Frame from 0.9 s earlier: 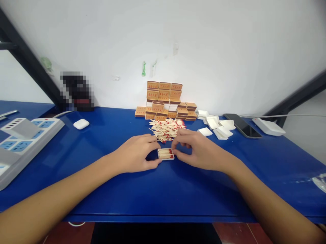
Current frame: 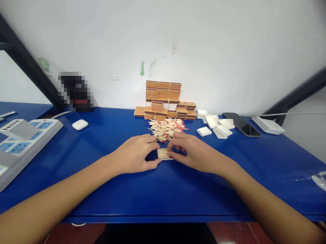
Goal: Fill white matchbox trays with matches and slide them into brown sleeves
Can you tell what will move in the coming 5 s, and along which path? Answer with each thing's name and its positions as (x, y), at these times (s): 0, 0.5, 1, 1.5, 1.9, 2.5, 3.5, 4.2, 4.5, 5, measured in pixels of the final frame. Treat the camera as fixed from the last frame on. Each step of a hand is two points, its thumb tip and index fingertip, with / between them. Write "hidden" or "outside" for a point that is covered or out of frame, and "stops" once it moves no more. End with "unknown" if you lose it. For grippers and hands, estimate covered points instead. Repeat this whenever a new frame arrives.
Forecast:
red-tipped wooden match: hidden hidden hidden hidden hidden (180, 140) (181, 142) (168, 147) hidden hidden
right hand: (170, 152)/(171, 154) (170, 150)/(169, 153) (171, 151)/(171, 154) (170, 150)/(169, 155) (176, 140)/(177, 145) (183, 141)/(185, 143) (187, 145)/(189, 147) (173, 153)/(173, 154) (172, 157)/(172, 158) (171, 153)/(171, 154)

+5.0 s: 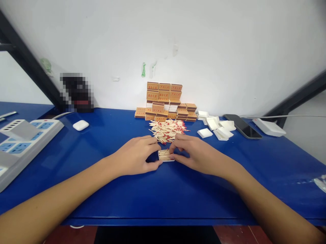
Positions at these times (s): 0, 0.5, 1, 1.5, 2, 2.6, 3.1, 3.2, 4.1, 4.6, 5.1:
red-tipped wooden match: hidden hidden hidden hidden hidden hidden (182, 147) (181, 147) (165, 151) hidden hidden
right hand: (172, 155)/(172, 156) (169, 153)/(171, 156) (167, 157)/(171, 158) (170, 154)/(171, 157) (169, 153)/(167, 156) (171, 154)/(167, 157) (182, 142)/(182, 145) (185, 146)/(186, 147) (171, 150)/(171, 155) (174, 143)/(177, 144) (180, 144)/(184, 147)

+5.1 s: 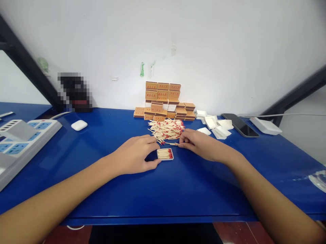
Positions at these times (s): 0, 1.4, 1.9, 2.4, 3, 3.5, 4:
right hand: (179, 143)/(183, 146) (176, 147)/(180, 151) (177, 144)/(179, 147) (177, 147)/(179, 146) (179, 149)/(181, 151) (182, 151)/(183, 153) (178, 149)/(181, 150)

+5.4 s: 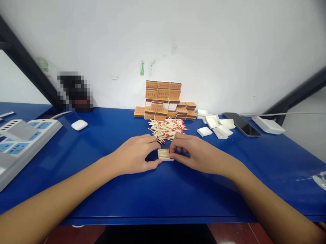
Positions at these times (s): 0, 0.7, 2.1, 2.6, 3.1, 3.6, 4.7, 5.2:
white matchbox tray: (166, 155) (164, 152) (163, 152) (162, 147) (163, 147) (166, 151) (178, 150) (182, 156)
brown matchbox sleeve: (182, 110) (182, 110) (182, 110) (188, 108) (162, 133) (156, 130) (158, 135) (158, 138)
left hand: (160, 159)/(160, 151) (160, 157)/(158, 151) (159, 156)/(158, 150) (156, 152)/(157, 145) (157, 143)/(158, 134) (153, 138)/(153, 130) (155, 144)/(155, 134) (155, 147)/(155, 138)
right hand: (172, 154)/(173, 156) (198, 131)/(197, 133) (191, 113)/(192, 115) (188, 107)/(194, 116) (170, 132)/(172, 141) (173, 155)/(168, 149) (182, 159)/(171, 147) (187, 172)/(173, 144)

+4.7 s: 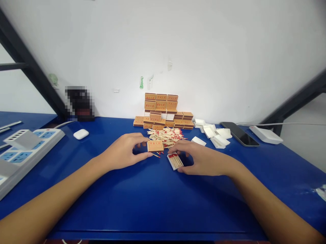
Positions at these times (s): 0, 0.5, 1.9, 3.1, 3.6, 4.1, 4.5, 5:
white matchbox tray: (175, 161) (179, 167) (172, 141) hidden hidden hidden hidden hidden
brown matchbox sleeve: (155, 146) (156, 149) (157, 142) (159, 138) (130, 119) (129, 119) (129, 118) (131, 116)
left hand: (153, 155)/(153, 145) (153, 157)/(153, 148) (154, 152)/(157, 143) (154, 146)/(155, 143) (130, 122)/(129, 121) (128, 118)/(126, 119) (132, 118)/(127, 118) (141, 136)/(141, 132)
right hand: (179, 170)/(169, 158) (184, 184)/(171, 154) (172, 149)/(173, 138) (161, 163)/(163, 128) (169, 145)/(170, 125) (172, 144)/(168, 140) (175, 143)/(170, 143) (192, 135)/(192, 138)

